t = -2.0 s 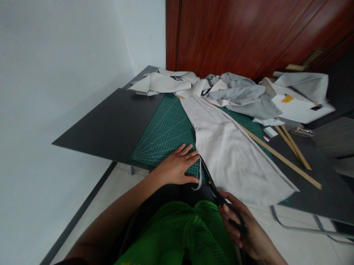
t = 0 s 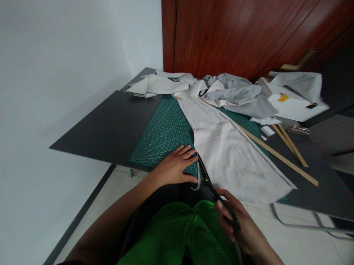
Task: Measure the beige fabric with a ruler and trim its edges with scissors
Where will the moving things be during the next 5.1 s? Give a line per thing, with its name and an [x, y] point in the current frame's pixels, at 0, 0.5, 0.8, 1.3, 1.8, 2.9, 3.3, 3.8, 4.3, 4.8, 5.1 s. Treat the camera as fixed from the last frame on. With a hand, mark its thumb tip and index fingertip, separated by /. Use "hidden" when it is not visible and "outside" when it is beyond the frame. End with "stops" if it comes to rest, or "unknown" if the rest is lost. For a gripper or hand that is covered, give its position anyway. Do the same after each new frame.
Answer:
black tailor scissors: [213, 192] [213, 192] [213, 191] [214, 191] [215, 189] [216, 188] [217, 189] [218, 188] [218, 188] [228, 195] [256, 182]
left hand: [198, 183]/[199, 158] [201, 178]/[198, 149] [201, 176]/[198, 153] [199, 174]/[197, 152] [199, 174]/[198, 153] [200, 173]/[198, 152] [199, 174]/[198, 151] [199, 173]/[198, 151] [199, 173]/[197, 151] [198, 173]/[197, 150] [198, 173]/[197, 153]
right hand: [217, 199]/[213, 195] [217, 200]/[212, 194] [218, 201]/[213, 195] [218, 201]/[213, 195] [224, 197]/[216, 194] [227, 197]/[216, 192] [229, 197]/[218, 192] [229, 194]/[218, 191] [229, 194]/[218, 191] [246, 208]/[231, 198] [257, 196]/[255, 186]

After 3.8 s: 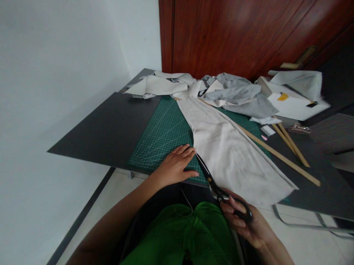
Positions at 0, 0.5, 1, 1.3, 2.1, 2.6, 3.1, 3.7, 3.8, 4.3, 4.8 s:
black tailor scissors: [218, 191] [219, 191] [229, 198] [257, 184] [266, 170] stops
thin beige fabric strip: [188, 201] [188, 201] [188, 201] [188, 201] [188, 201] [200, 190] [198, 196] [207, 170] [206, 161] [254, 157] [296, 158]
left hand: [200, 175]/[198, 153] [200, 175]/[197, 153] [199, 175]/[197, 152] [198, 175]/[197, 155] [188, 155]/[189, 158] [188, 148]/[188, 152] [189, 150]/[188, 155] [205, 159]/[199, 166] [202, 156]/[197, 162] [204, 164]/[206, 154] [211, 186]/[207, 177]
right hand: [229, 197]/[219, 193] [230, 197]/[219, 193] [247, 211]/[232, 200] [259, 198]/[256, 187] [188, 207]/[189, 204] [197, 196]/[199, 189] [195, 193]/[195, 192] [205, 167]/[197, 164] [204, 165]/[195, 162] [257, 156]/[251, 152] unknown

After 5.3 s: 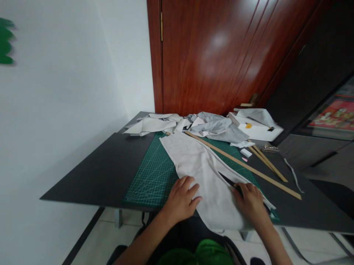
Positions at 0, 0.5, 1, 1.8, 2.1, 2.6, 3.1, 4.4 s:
black tailor scissors: [237, 188] [228, 186] [229, 184] [216, 179] [234, 168] [215, 172] [223, 176] [219, 169]
large beige fabric panel: [207, 175] [196, 179] [192, 178] [176, 165] [186, 162] [186, 164] [188, 165] [187, 160]
left hand: [199, 197]/[197, 191] [197, 209]/[186, 208] [188, 186]/[187, 176] [184, 178]/[184, 180] [196, 192]/[198, 182] [193, 204]/[187, 192] [192, 218]/[186, 198] [179, 169]/[178, 157]
right hand: [234, 188]/[236, 186] [223, 184]/[224, 183] [228, 187]/[229, 185] [218, 182]/[217, 177] [233, 170]/[236, 166] [216, 173]/[211, 168] [189, 206]/[186, 196] [222, 173]/[218, 171]

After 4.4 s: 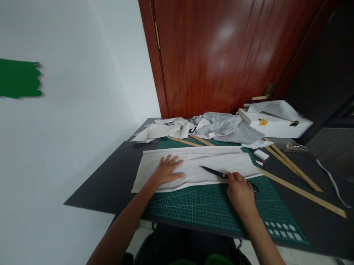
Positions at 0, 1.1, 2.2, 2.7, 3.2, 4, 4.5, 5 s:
black tailor scissors: [226, 176] [230, 175] [229, 172] [226, 174] [226, 190] [238, 257] [236, 260] [239, 257]
large beige fabric panel: [191, 166] [155, 172] [167, 176] [175, 177] [177, 174] [174, 175] [173, 174] [171, 176]
left hand: [183, 176]/[183, 162] [186, 183]/[186, 170] [191, 158]/[184, 150] [202, 174]/[204, 163] [217, 179]/[209, 171] [215, 206]/[218, 200] [212, 208]/[219, 207] [210, 212]/[217, 205]
right hand: [231, 179]/[227, 177] [228, 178]/[223, 170] [228, 180]/[231, 168] [235, 184]/[231, 169] [258, 190]/[228, 187] outside/[247, 255] outside/[243, 258] outside/[243, 253]

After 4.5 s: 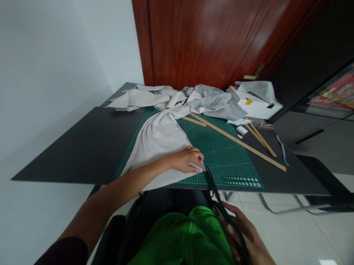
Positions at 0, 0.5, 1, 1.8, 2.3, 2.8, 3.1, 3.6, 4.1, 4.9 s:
black tailor scissors: [221, 205] [223, 203] [220, 206] [224, 206] [220, 199] stops
left hand: [198, 172]/[204, 171] [196, 176]/[202, 170] [196, 179]/[192, 171] [196, 193]/[204, 176] [194, 196]/[204, 178] [196, 198]/[204, 178] [198, 193]/[204, 175] [200, 180]/[199, 164] stops
right hand: [227, 220]/[220, 204] [227, 215]/[220, 201] [229, 228]/[220, 209] [230, 227]/[222, 206] [227, 225]/[221, 199] [230, 226]/[222, 200] [230, 225]/[221, 200] [230, 224]/[222, 200] [231, 224]/[221, 200] [228, 222]/[221, 197]

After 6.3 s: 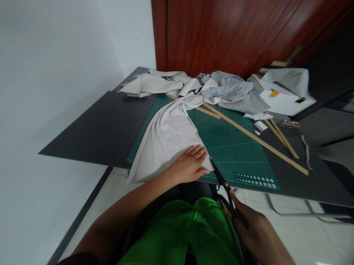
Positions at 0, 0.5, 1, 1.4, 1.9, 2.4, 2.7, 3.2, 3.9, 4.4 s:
black tailor scissors: [228, 190] [228, 188] [226, 187] [226, 187] [225, 186] [225, 185] [225, 185] stops
right hand: [234, 213]/[227, 191] [232, 212]/[228, 189] [231, 207]/[227, 188] [230, 208]/[227, 187] [229, 204]/[225, 185] [228, 205]/[225, 185] [228, 206]/[224, 185] [227, 202]/[226, 183] [224, 199]/[221, 181] [223, 199]/[221, 181]

